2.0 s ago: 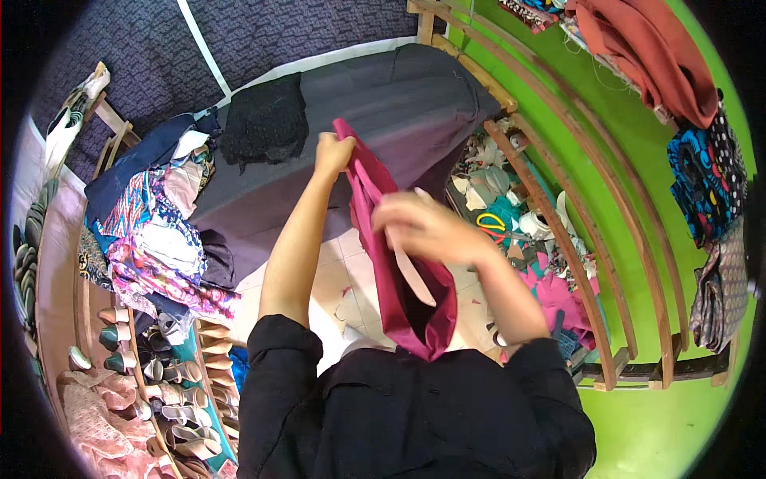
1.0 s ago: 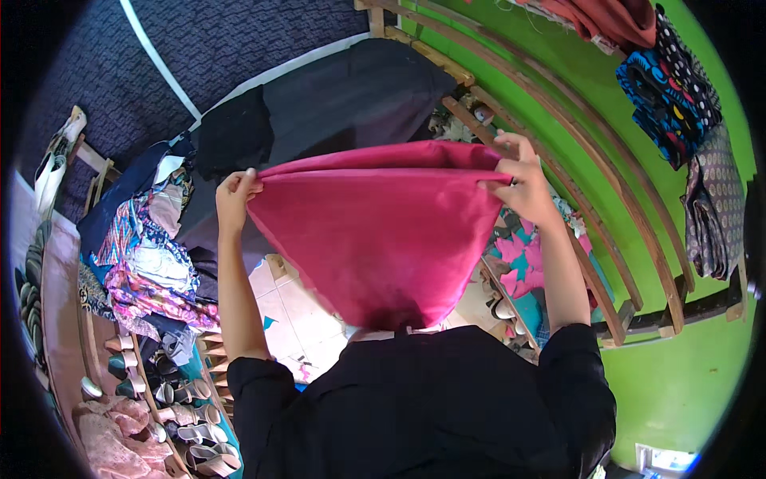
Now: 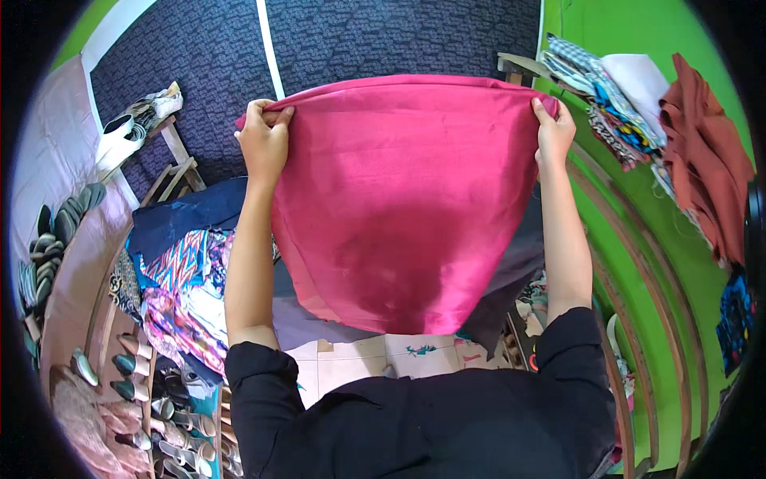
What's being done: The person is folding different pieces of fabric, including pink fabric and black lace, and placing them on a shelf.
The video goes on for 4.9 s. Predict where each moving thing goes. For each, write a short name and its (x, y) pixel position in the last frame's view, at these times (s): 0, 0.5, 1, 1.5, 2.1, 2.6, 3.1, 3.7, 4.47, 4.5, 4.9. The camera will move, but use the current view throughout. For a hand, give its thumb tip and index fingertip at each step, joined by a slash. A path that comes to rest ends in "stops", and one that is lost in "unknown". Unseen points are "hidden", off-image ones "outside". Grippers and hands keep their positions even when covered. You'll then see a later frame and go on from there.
pink satin fabric: (405, 198) (382, 161) (385, 188) (379, 196) (384, 232) (395, 268) (387, 284) (387, 281) (393, 281) (392, 280) (403, 290)
left hand: (287, 109)/(274, 106) (303, 65)/(293, 64) (389, 172)/(389, 149) (425, 245)/(431, 226) (401, 289)/(404, 268) (338, 329)/(346, 321) (341, 326)/(347, 323) (329, 326)/(319, 336) (385, 243)/(370, 223) (386, 243)/(372, 224) (441, 265)/(435, 241)
right hand: (535, 97)/(539, 96) (483, 55)/(488, 54) (438, 95)/(443, 92) (434, 112)/(436, 107) (475, 163)/(475, 156) (509, 305)/(509, 299) (488, 322)/(487, 318) (465, 284)/(466, 278) (476, 272)/(488, 265) (475, 272)/(483, 265) (481, 300)/(484, 290)

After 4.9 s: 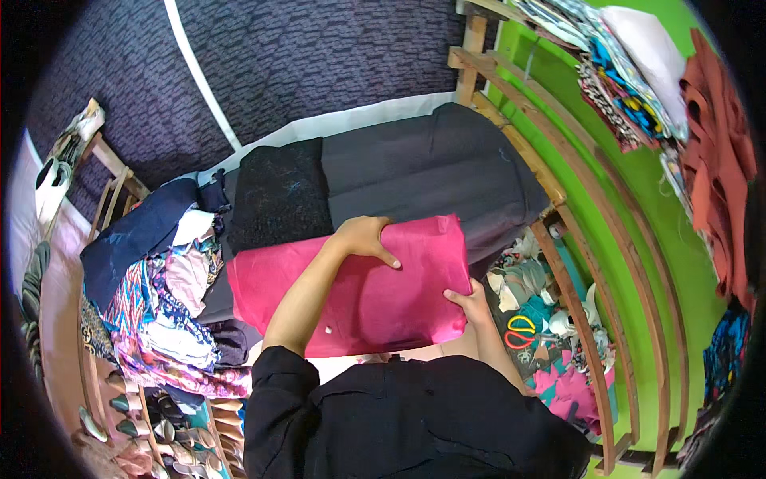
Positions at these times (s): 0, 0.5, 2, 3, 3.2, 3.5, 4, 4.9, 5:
pink satin fabric: (357, 290) (450, 330) (385, 160) (406, 299) (401, 268) (396, 206) (400, 208) (396, 236) (395, 237)
left hand: (396, 261)/(388, 228) (477, 319)/(465, 285) (239, 169)/(245, 177) (294, 321)/(296, 314) (299, 303)/(290, 295) (236, 192)/(264, 194) (319, 232)/(319, 240) (369, 237)/(358, 212) (368, 238)/(356, 212)
right hand: (447, 292)/(450, 277) (507, 332)/(518, 313) (503, 165)/(497, 150) (504, 310)/(499, 304) (495, 287)/(503, 261) (506, 209)/(497, 199) (475, 178)/(478, 181) (480, 222)/(499, 213) (498, 233)/(523, 233)

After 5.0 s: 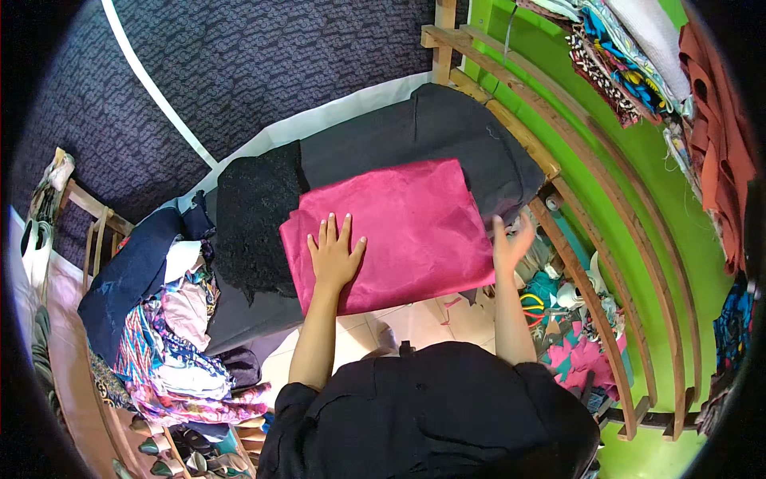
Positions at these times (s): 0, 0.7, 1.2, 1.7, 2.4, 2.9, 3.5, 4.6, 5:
pink satin fabric: (390, 236) (419, 242) (511, 310) (512, 400) outside hidden hidden hidden hidden
left hand: (362, 241)/(345, 216) (382, 261)/(355, 237) (430, 341)/(395, 270) (425, 375)/(430, 343) (586, 457)/(597, 427) unknown
right hand: (497, 218)/(522, 213) (439, 282)/(455, 262) (548, 364)/(555, 354) (549, 432)/(563, 414) outside unknown

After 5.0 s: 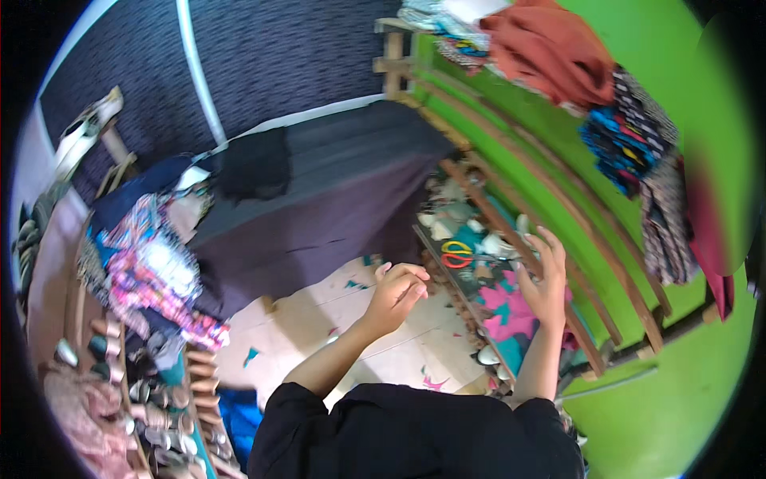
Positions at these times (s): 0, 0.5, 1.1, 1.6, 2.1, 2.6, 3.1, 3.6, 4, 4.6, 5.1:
black lace fabric: (254, 165) (254, 165) (254, 165) (254, 165) (254, 164) (255, 186) (260, 213) (253, 263) (299, 282) (377, 344) (404, 373)
left hand: (423, 291)/(420, 296) (259, 330)/(244, 318) (252, 253)/(243, 241) (239, 193)/(217, 188) (244, 192)/(241, 190) (252, 237)/(253, 236) (264, 306)/(261, 308) (235, 417)/(225, 416) (363, 410)/(361, 398) (407, 366)/(403, 366) (332, 322)/(327, 324)
right hand: (520, 270)/(527, 241) (349, 278)/(342, 257) (283, 218)/(281, 196) (265, 204)/(257, 187) (274, 197)/(265, 186) (300, 240)/(291, 228) (334, 289)/(326, 281) (320, 336)/(315, 332) (349, 315)/(346, 314) (433, 337)/(426, 335) (434, 281)/(430, 262)

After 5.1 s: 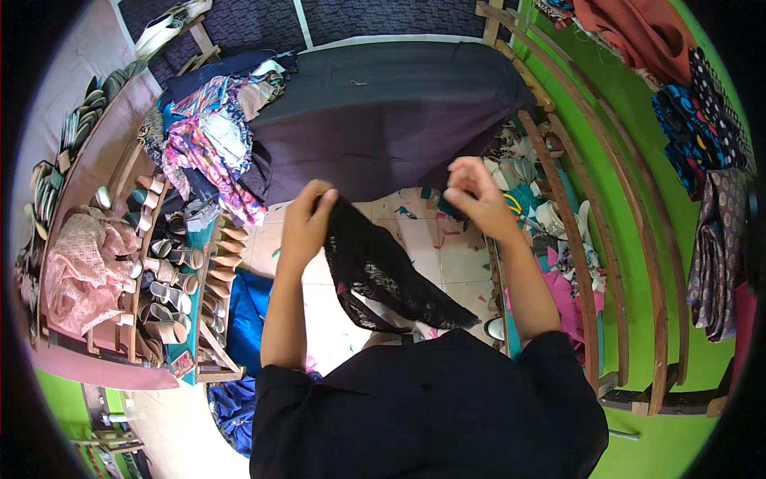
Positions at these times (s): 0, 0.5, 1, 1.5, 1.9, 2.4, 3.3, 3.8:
black lace fabric: (381, 273) (379, 233) (385, 229) (413, 242) (407, 219) (417, 225) (409, 283) (397, 288)
left hand: (332, 193)/(329, 196) (363, 188)/(349, 169) (344, 157)/(345, 157) (402, 261)/(352, 228) (422, 253)/(407, 257) (368, 256)/(360, 247) (357, 256)/(359, 271) (356, 247)/(360, 265)
right hand: (448, 190)/(452, 171) (405, 188)/(405, 180) (386, 205)/(401, 161) (437, 169)/(425, 153) (440, 146)/(430, 130) (458, 168)/(450, 151) (412, 227)/(409, 195) (383, 270)/(376, 244)

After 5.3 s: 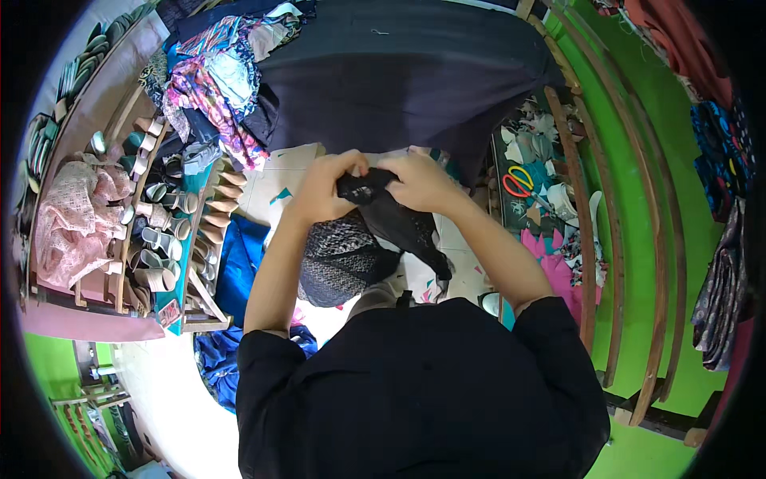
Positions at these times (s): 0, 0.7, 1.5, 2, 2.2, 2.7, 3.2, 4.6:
black lace fabric: (371, 234) (380, 215) (398, 184) (359, 195) (371, 180) (380, 153) (380, 157) (373, 197)
left hand: (364, 196)/(363, 174) (354, 188)/(318, 153) (259, 185)/(264, 189) (350, 137)/(359, 148) (345, 125)/(366, 127) (337, 190)/(344, 178) (359, 184)/(368, 186) (326, 169)/(324, 156)
right hand: (382, 191)/(375, 157) (359, 141)/(370, 134) (514, 144)/(516, 118) (370, 168)/(377, 171) (366, 162)/(370, 154) (375, 140)/(372, 129) (371, 167)/(361, 127) (387, 177)/(371, 181)

